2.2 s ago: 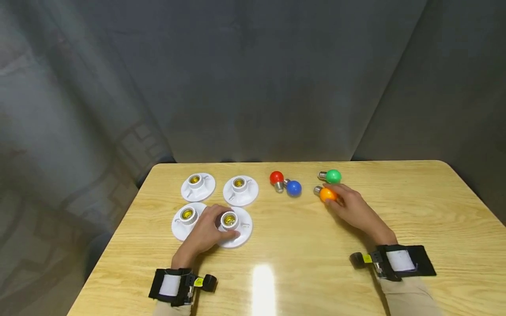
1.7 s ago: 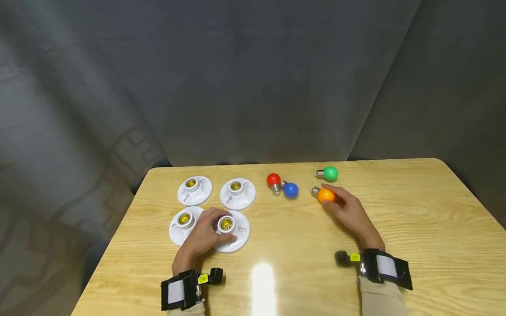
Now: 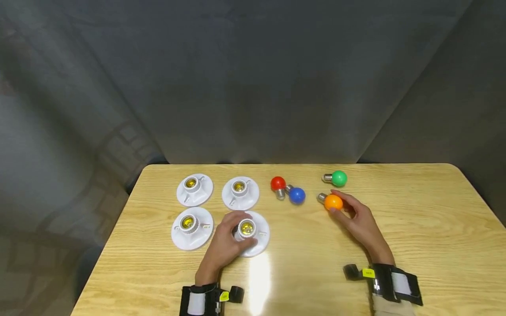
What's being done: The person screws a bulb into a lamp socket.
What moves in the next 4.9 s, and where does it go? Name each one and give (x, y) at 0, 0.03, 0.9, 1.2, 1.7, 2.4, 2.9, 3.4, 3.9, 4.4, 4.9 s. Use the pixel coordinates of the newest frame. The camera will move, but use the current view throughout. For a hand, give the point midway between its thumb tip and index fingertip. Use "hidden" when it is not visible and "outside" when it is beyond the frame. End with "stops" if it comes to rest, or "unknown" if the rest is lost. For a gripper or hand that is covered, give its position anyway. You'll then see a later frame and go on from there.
white lamp socket: (248, 233) (249, 232) (256, 231) (258, 231) (260, 231) stops
left hand: (257, 234) (258, 234) (264, 231) (265, 230) (267, 230) (268, 230) (268, 230) (269, 231) stops

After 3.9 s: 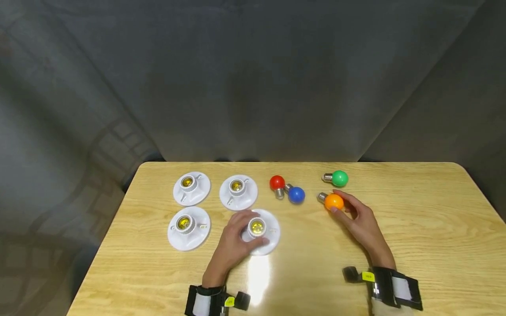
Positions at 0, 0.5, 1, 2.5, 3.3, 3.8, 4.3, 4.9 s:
orange light bulb: (332, 202) (333, 202) (334, 202) (338, 199) (315, 203) (311, 205) (308, 205) (299, 207)
right hand: (337, 201) (338, 201) (340, 201) (345, 199) (320, 202) (316, 204) (311, 204) (303, 206)

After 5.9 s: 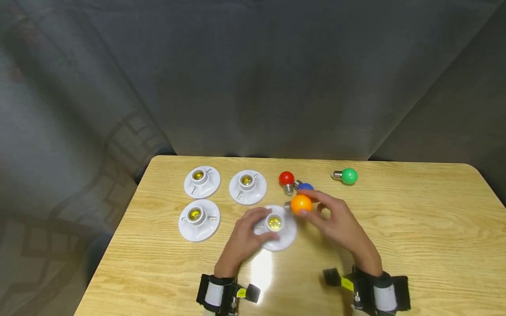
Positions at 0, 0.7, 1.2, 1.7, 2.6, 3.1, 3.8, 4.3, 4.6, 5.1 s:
orange light bulb: (300, 205) (297, 207) (296, 208) (294, 209) (289, 210) (286, 211) (284, 215) (281, 218) stops
right hand: (303, 205) (298, 209) (297, 209) (294, 211) (287, 214) (285, 214) (283, 217) (279, 222) (277, 225) (275, 225)

